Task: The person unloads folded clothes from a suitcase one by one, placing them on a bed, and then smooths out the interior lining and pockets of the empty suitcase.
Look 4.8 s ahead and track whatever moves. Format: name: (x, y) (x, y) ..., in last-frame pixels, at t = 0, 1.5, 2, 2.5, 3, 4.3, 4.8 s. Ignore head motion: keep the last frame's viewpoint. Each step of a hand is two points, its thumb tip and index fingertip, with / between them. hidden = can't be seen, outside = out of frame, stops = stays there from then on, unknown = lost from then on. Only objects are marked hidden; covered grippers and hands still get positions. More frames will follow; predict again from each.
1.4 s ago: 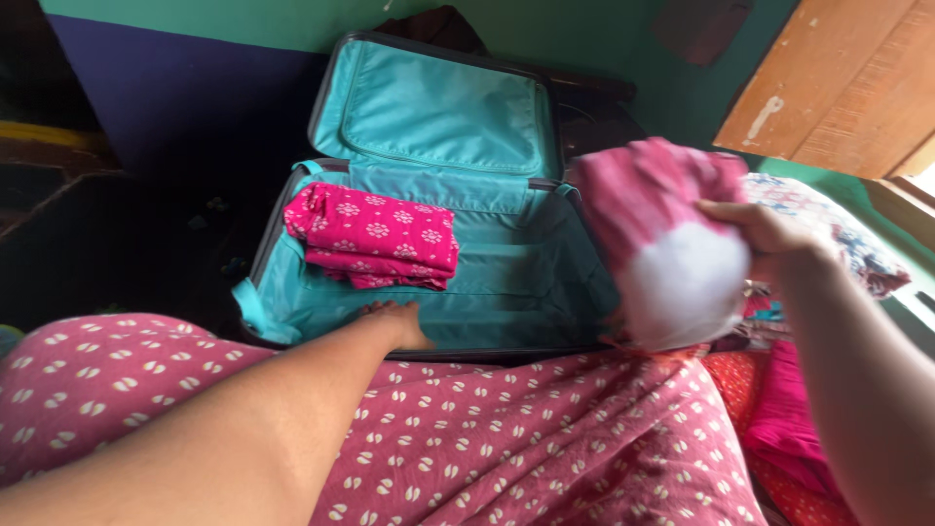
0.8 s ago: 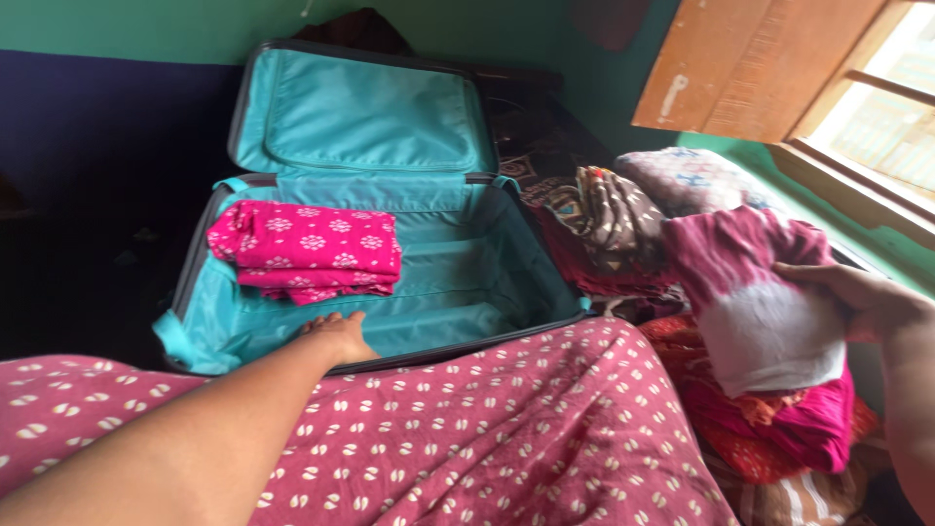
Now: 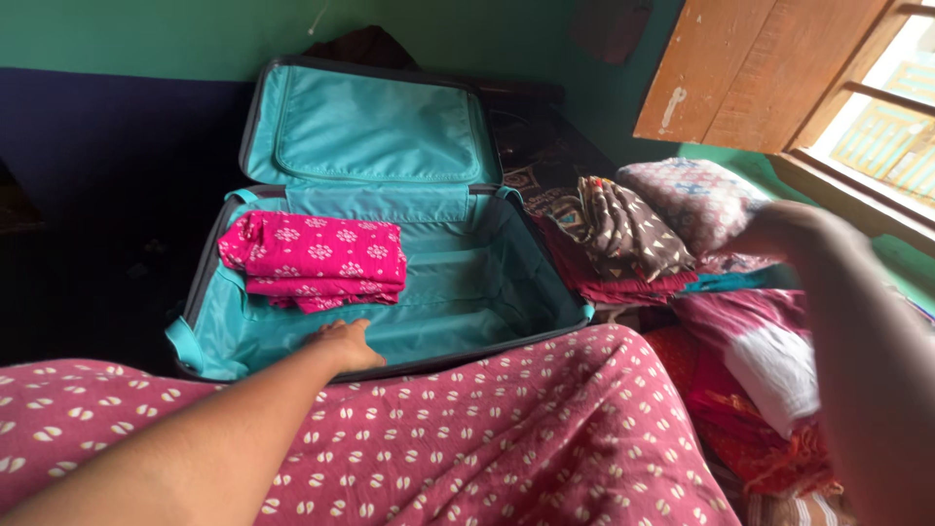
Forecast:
bright pink floral garment: (316, 260) (316, 260) (316, 260) (316, 260) (316, 260) (409, 161) (421, 272)
left hand: (383, 366)/(362, 317) (393, 371)/(326, 332) (383, 389)/(328, 320) (360, 329)/(328, 262) (315, 318)/(333, 243) (346, 136)/(355, 143) (381, 227)/(416, 239)
right hand: (700, 258)/(732, 250) (446, 358)/(445, 335) (435, 345)/(452, 327) (437, 342)/(444, 317) (440, 345)/(445, 322) (439, 312)/(444, 313) (445, 237)/(470, 192)

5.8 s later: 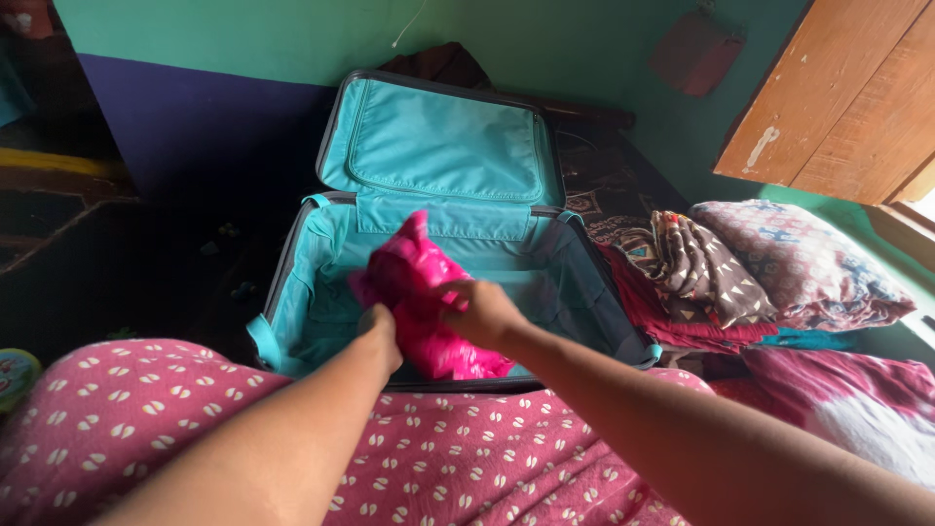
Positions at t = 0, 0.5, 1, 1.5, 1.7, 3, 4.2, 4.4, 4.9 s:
bright pink floral garment: (427, 300) (438, 313) (424, 312) (427, 319) (425, 318) (425, 328) (433, 312) stops
left hand: (379, 299)/(398, 306) (387, 256)/(370, 269) (362, 271)/(355, 248) (373, 263)/(360, 248) (370, 278)/(355, 267) (388, 297)/(355, 319) (404, 314)/(412, 324) (405, 314)/(408, 325) (406, 309)/(405, 319)
right hand: (444, 318)/(439, 292) (422, 373)/(444, 333) (453, 362)/(456, 342) (475, 313)/(487, 305) (458, 342)/(476, 354) (400, 314)/(427, 261) (416, 390)/(435, 297) (417, 386)/(437, 295) (432, 369)/(439, 300)

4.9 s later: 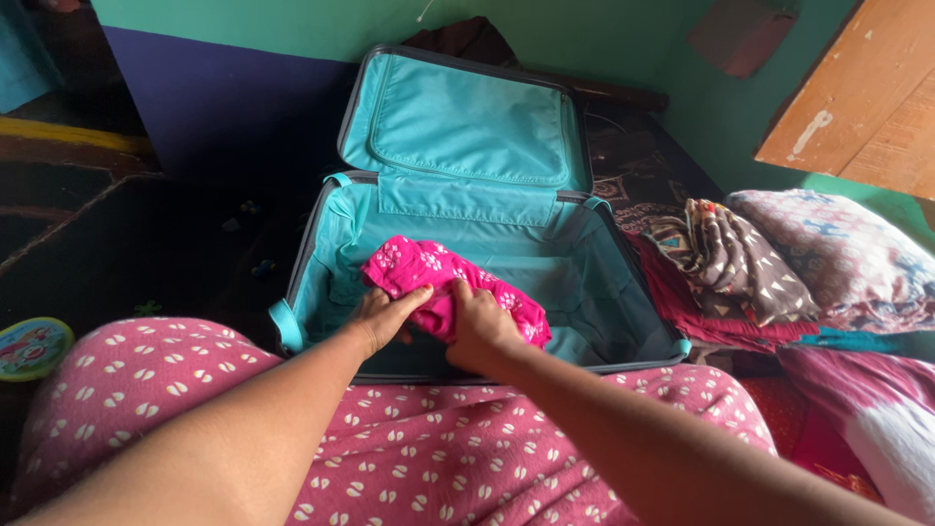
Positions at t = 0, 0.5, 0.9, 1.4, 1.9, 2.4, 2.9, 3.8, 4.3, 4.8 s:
bright pink floral garment: (456, 292) (622, 235) (857, 453) (890, 458) (794, 378) stops
teal suitcase lining: (526, 281) (526, 281) (526, 281) (526, 281) (526, 281) (526, 281) (526, 281) (464, 269) (467, 262) (479, 260)
left hand: (428, 288)/(426, 297) (429, 326)/(419, 347) (435, 349)/(426, 362) (432, 356)/(427, 362) (431, 347)/(427, 350) (425, 345)/(397, 305) (425, 359)/(376, 298) (457, 342)/(441, 306) (423, 338)/(400, 299) (406, 378)/(442, 356)
right hand: (452, 349)/(461, 280) (716, 276)/(684, 267) (888, 327)/(871, 322) (891, 330)/(886, 315) (838, 312)/(835, 282) (501, 315)/(545, 307) (525, 285)/(540, 272) (506, 322)/(535, 306) (500, 322)/(532, 302) (496, 324)/(524, 303)

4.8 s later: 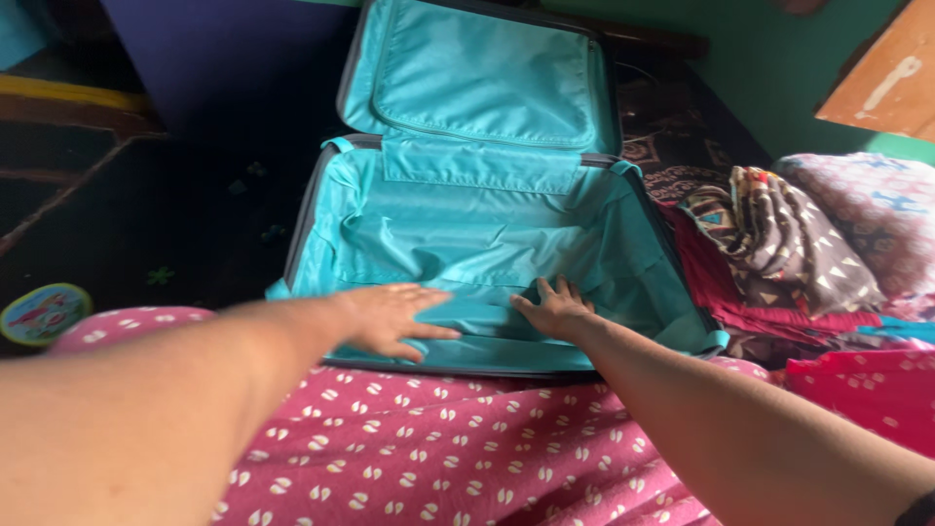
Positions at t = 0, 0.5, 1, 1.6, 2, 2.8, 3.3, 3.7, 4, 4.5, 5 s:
left hand: (417, 361)/(455, 337) (447, 281)/(424, 224) (412, 287)/(375, 247) (389, 249)/(392, 248) (395, 230)/(393, 224) (379, 201)/(378, 197) (405, 224)/(403, 214) (402, 199)/(402, 193) (393, 259)/(394, 260) (391, 250)/(394, 248) (396, 294)/(398, 261)
right hand: (513, 300)/(545, 276) (514, 303)/(543, 279) (513, 301)/(541, 276) (516, 300)/(537, 276) (499, 311)/(510, 304) (567, 235)/(570, 226) (559, 246)/(567, 239) (578, 234)/(584, 228) (562, 281)/(562, 276) (572, 269)/(565, 264) (562, 311)/(564, 279)

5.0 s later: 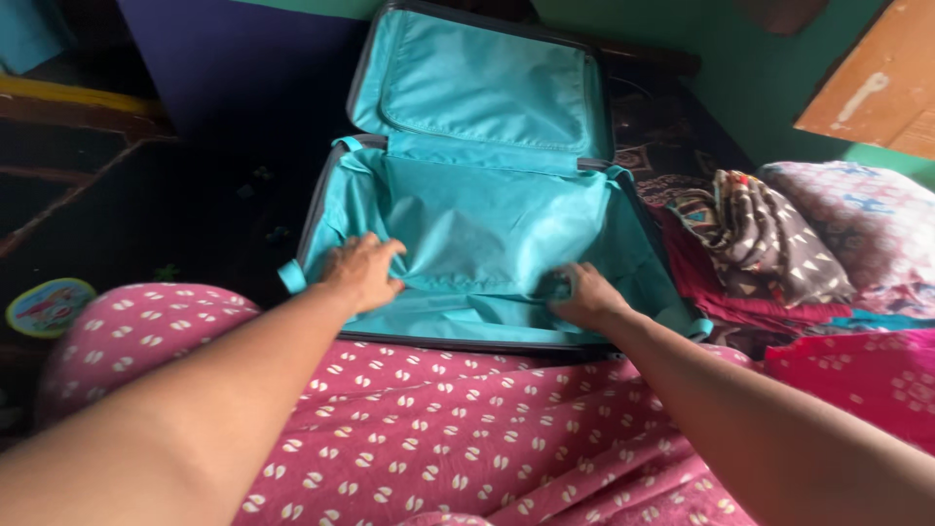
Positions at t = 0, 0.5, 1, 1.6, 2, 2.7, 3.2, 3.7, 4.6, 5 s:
teal suitcase lining: (482, 256) (477, 251) (483, 250) (483, 255) (474, 260) (461, 256) (490, 256) (497, 255) (486, 261) (490, 258)
left hand: (394, 284)/(395, 253) (383, 225)/(385, 222) (389, 225)/(384, 221) (382, 269)/(379, 247) (366, 228)/(371, 208) (363, 209)/(364, 187) (479, 276)/(497, 239) (379, 198)/(389, 165) (291, 148)/(283, 80) (447, 300)/(440, 263)
right hand: (552, 304)/(554, 274) (566, 238)/(577, 233) (572, 261)/(573, 253) (577, 290)/(584, 259) (454, 274)/(439, 234) (495, 218)/(484, 206) (484, 301)/(479, 288) (487, 305)/(475, 292) (489, 314)/(477, 302) (490, 313)/(481, 302)

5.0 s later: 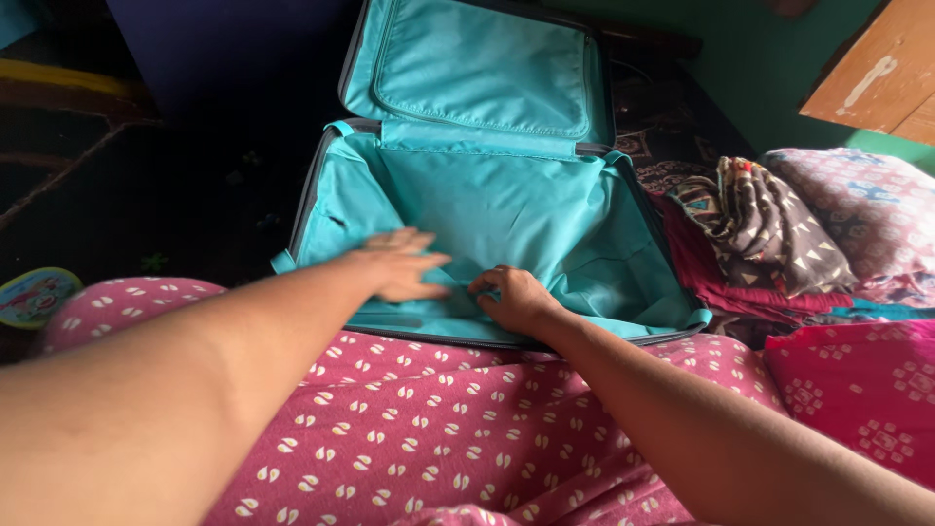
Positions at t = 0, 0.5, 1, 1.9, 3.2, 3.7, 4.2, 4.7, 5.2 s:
teal suitcase lining: (482, 245) (477, 240) (464, 239) (469, 242) (466, 249) (486, 239) (471, 256) (479, 243) (467, 246)
left hand: (439, 288)/(432, 250) (284, 165)/(274, 135) (333, 191)/(328, 177) (426, 256)/(399, 191) (412, 216)/(377, 174) (444, 226)/(426, 175) (434, 294)/(416, 279) (424, 189)/(416, 177) (415, 275)/(398, 239)
right hand: (482, 301)/(473, 290) (452, 286)/(459, 260) (457, 186)/(452, 191) (472, 173)/(465, 178) (476, 223)/(471, 225) (456, 279)/(443, 275) (517, 309)/(523, 288) (535, 231)/(548, 204) (504, 293)/(526, 265)

